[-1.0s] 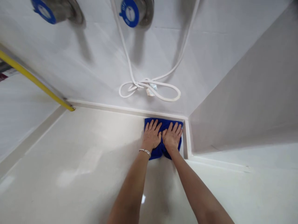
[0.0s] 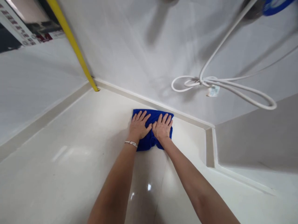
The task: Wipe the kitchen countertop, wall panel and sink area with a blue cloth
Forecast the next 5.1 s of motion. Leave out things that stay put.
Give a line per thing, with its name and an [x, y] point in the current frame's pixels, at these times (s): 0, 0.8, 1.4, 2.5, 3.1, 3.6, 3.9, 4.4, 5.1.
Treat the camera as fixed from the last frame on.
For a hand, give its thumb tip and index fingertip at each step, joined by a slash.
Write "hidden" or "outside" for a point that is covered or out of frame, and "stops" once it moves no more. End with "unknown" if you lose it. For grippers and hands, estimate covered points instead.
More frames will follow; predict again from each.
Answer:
blue cloth: [152, 129] [127, 156] outside outside outside outside outside outside [55, 165]
left hand: [150, 124]/[150, 115] [123, 152]/[118, 139] outside/[125, 216] outside outside outside outside outside [46, 163]/[21, 163]
right hand: [156, 123]/[161, 114] [130, 149]/[131, 135] outside/[139, 203] outside outside outside outside outside [49, 152]/[45, 142]

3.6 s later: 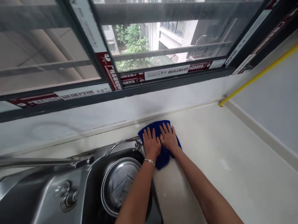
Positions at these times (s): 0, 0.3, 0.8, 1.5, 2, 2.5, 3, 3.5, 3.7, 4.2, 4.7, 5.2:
blue cloth: [160, 142] [158, 133] [163, 129] [183, 126] [190, 144] [202, 191] outside outside [256, 216] [244, 162] [230, 131] [207, 115]
left hand: [157, 138]/[153, 129] [154, 129]/[150, 122] [161, 125]/[154, 118] [182, 122]/[175, 115] [189, 140]/[188, 129] [198, 183]/[202, 167] outside outside [265, 219]/[265, 200] [245, 154]/[246, 145] [230, 126]/[228, 120] [207, 112]/[206, 107]
right hand: [161, 135]/[160, 126] [158, 127]/[158, 119] [167, 122]/[165, 116] [185, 118]/[185, 112] [196, 138]/[199, 130] [209, 184]/[213, 171] unknown

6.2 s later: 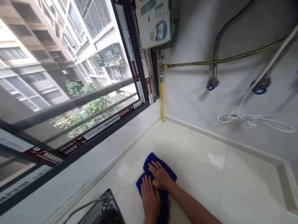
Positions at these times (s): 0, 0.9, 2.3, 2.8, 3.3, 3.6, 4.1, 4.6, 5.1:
blue cloth: [156, 182] outside [246, 172] [240, 162] [215, 155] [207, 163] [206, 197] outside outside
left hand: [153, 189]/[150, 178] outside [242, 167]/[243, 157] [235, 155]/[239, 149] [211, 150]/[210, 141] [201, 158]/[200, 148] [198, 190]/[198, 178] outside outside
right hand: [153, 182]/[147, 168] outside [251, 171]/[253, 161] [243, 159]/[254, 154] [218, 152]/[219, 143] [209, 159]/[209, 148] [209, 193]/[208, 176] outside outside

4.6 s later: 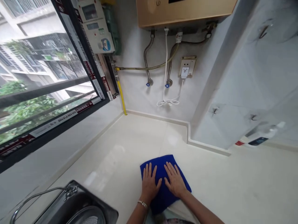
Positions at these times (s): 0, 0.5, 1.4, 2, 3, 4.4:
blue cloth: [163, 181] [200, 203] [212, 192] outside [255, 188] [172, 151]
left hand: [158, 178]/[156, 166] [197, 207]/[195, 186] [206, 188]/[204, 173] [297, 222]/[289, 196] [250, 187]/[248, 174] [169, 147]/[168, 140]
right hand: [166, 178]/[164, 166] [205, 210]/[205, 193] [218, 190]/[215, 175] outside [258, 187]/[264, 177] [175, 149]/[175, 142]

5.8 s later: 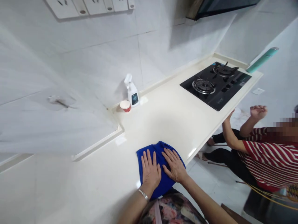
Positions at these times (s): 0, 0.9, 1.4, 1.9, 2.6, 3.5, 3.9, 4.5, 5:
blue cloth: [160, 168] [175, 128] [167, 108] [156, 102] [150, 115] [140, 174] [112, 220] outside outside
left hand: [158, 164]/[154, 152] [175, 123]/[172, 115] [165, 103]/[164, 99] [154, 97]/[153, 94] [147, 113]/[145, 107] [138, 176]/[132, 166] outside/[99, 216] outside outside
right hand: [164, 165]/[162, 153] [177, 126]/[180, 117] [169, 105]/[171, 99] [157, 98]/[159, 92] [151, 112]/[150, 105] [143, 167]/[139, 155] [116, 209]/[106, 196] outside outside

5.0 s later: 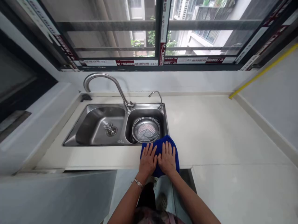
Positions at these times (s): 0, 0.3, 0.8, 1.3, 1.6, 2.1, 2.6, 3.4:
blue cloth: [159, 156] [151, 160] [147, 161] [111, 164] [100, 165] [89, 165] [80, 165] [62, 158]
left hand: [154, 156]/[156, 147] [145, 161]/[145, 151] [144, 163]/[143, 151] [107, 166]/[105, 155] [95, 168]/[92, 157] [87, 168]/[79, 162] [80, 165]/[68, 163] [60, 149]/[52, 152]
right hand: [160, 155]/[163, 144] [151, 159]/[152, 147] [149, 159]/[150, 147] [112, 163]/[113, 151] [100, 165]/[99, 152] [90, 167]/[81, 158] [77, 173]/[60, 175] [60, 155]/[51, 154]

